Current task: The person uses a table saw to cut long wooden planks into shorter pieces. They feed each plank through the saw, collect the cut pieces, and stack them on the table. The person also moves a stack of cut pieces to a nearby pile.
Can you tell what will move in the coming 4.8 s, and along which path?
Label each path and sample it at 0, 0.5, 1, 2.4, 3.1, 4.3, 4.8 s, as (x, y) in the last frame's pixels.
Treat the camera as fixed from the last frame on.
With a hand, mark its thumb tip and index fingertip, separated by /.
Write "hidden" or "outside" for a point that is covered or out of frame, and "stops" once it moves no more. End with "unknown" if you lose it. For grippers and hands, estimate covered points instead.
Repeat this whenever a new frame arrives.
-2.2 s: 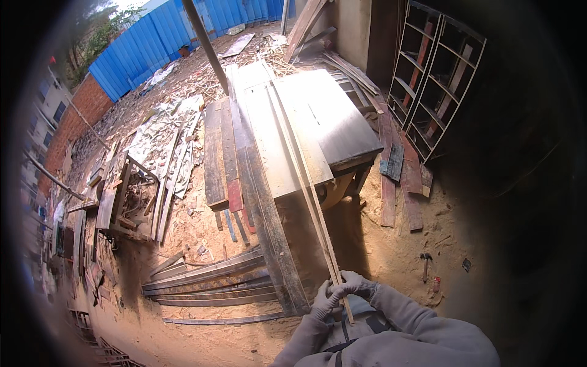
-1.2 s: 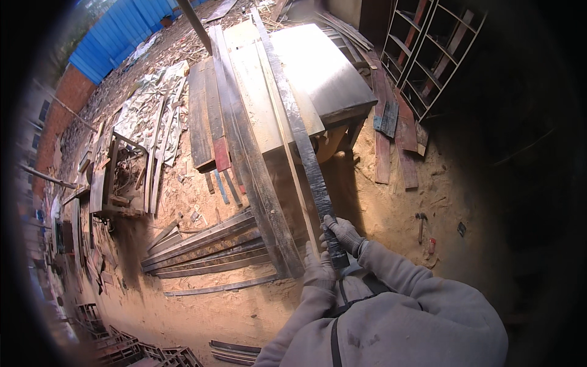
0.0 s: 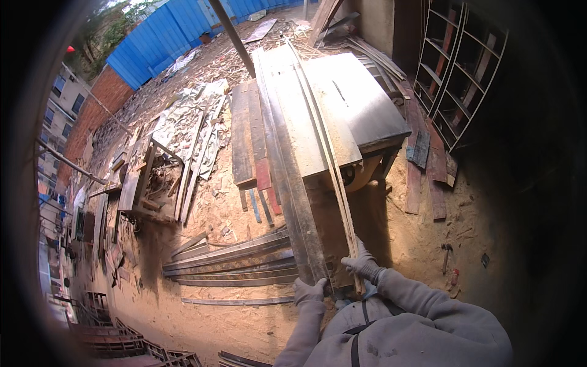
bundle of long plywood strips: (328, 156) (334, 165) (324, 191) (360, 179) (361, 205) (176, 300) (144, 280)
long dark-faced plywood strips: (290, 179) (295, 182) (297, 209) (345, 199) hidden hidden hidden
left hand: (326, 280)/(300, 279) (338, 279)/(338, 276) (337, 292)/(346, 287) (411, 316)/(407, 300) (385, 255)/(399, 249) (182, 311)/(188, 306) (157, 281)/(162, 281)
right hand: (343, 262)/(356, 238) (343, 259)/(351, 235) (321, 271)/(347, 238) (402, 309)/(429, 273) (439, 365)/(449, 355) (349, 332)/(350, 323) (242, 317)/(245, 307)

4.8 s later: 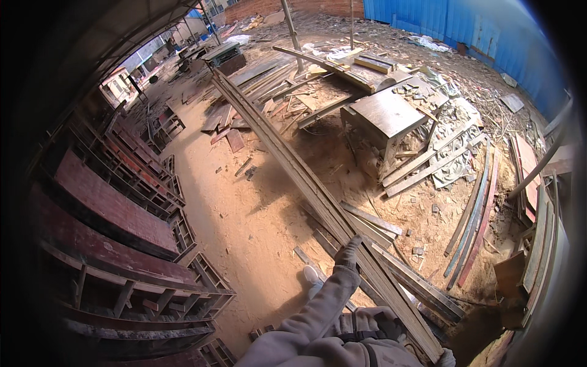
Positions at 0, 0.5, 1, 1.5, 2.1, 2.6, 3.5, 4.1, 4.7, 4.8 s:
bundle of long plywood strips: (326, 209) (322, 140) (329, 95) (355, 72) (370, 81) (354, 91) (324, 101) (322, 97) stops
sliding saw table with ruler fence: (358, 70) (358, 70) (358, 70) (358, 70) (358, 70) (361, 77) (344, 107) stops
left hand: (354, 236)/(357, 240) (336, 158)/(339, 165) (336, 101)/(338, 107) (358, 70)/(363, 76) (370, 86)/(370, 87) (339, 97)/(343, 93) (318, 109)/(330, 100) (318, 107)/(332, 96) (319, 103)/(329, 99) (319, 103)/(329, 101)
right hand: (429, 360)/(437, 352) (373, 321)/(393, 314) (349, 228)/(365, 217) (365, 107)/(375, 96) (384, 87)/(395, 81) (379, 112)/(386, 106) (353, 134)/(364, 134) (347, 124)/(360, 127) (340, 117)/(360, 119) (335, 110)/(354, 107)

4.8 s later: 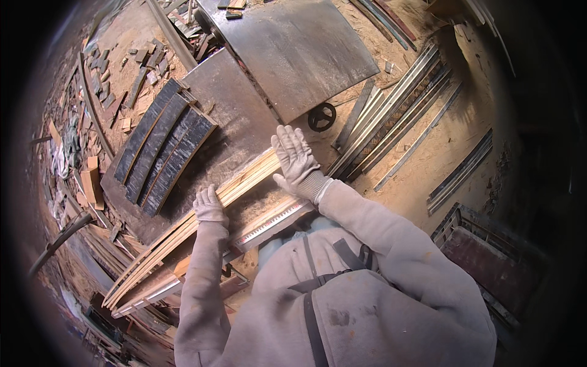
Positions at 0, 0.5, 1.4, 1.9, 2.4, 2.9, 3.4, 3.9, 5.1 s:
bundle of long plywood strips: (213, 204) (212, 211) (163, 118) (159, 113) (153, 108) (151, 94) (181, 143) (273, 223) (285, 345)
sliding saw table with ruler fence: (227, 151) (226, 149) (180, 77) (170, 73) (162, 72) (161, 57) (175, 107) (214, 199) (214, 199)
left hand: (218, 202)/(211, 183) (232, 207)/(220, 188) (181, 127)/(163, 109) (174, 124)/(156, 106) (168, 119)/(150, 102) (161, 106)/(145, 91) (188, 156)/(167, 143) (268, 255)/(244, 238) (333, 333)/(331, 302)
right hand: (275, 175)/(277, 132) (267, 174)/(264, 166) (209, 84)/(206, 77) (203, 85)/(199, 75) (195, 79)/(190, 68) (187, 68)/(186, 57) (204, 118)/(207, 111) (387, 159)/(385, 144) (402, 348)/(405, 305)

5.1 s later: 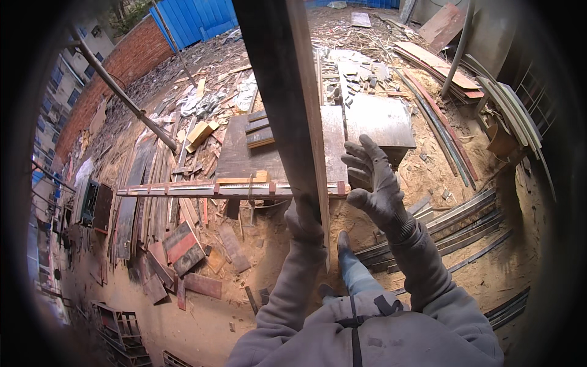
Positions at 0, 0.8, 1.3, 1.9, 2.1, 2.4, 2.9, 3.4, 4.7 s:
bundle of long plywood strips: (293, 119) (378, 195) (383, 205) (377, 208) (376, 213) (382, 209) (375, 195) stops
sliding saw table with ruler fence: (271, 161) (271, 161) (271, 161) (271, 161) (271, 161) (307, 163) (304, 169) (303, 172) (300, 167)
left hand: (299, 195)/(314, 193) (318, 191)/(309, 182) (333, 193)/(326, 191) (319, 196)/(316, 185) (314, 203)/(312, 191) (317, 196)/(314, 189) (307, 190)/(306, 187) stops
right hand: (351, 204)/(366, 144) (484, 169)/(470, 172) (483, 186)/(470, 192) (475, 193)/(462, 200) (473, 199)/(461, 206) (477, 200)/(463, 204) (439, 193)/(446, 197) (409, 203)/(404, 193) (405, 202)/(399, 192)

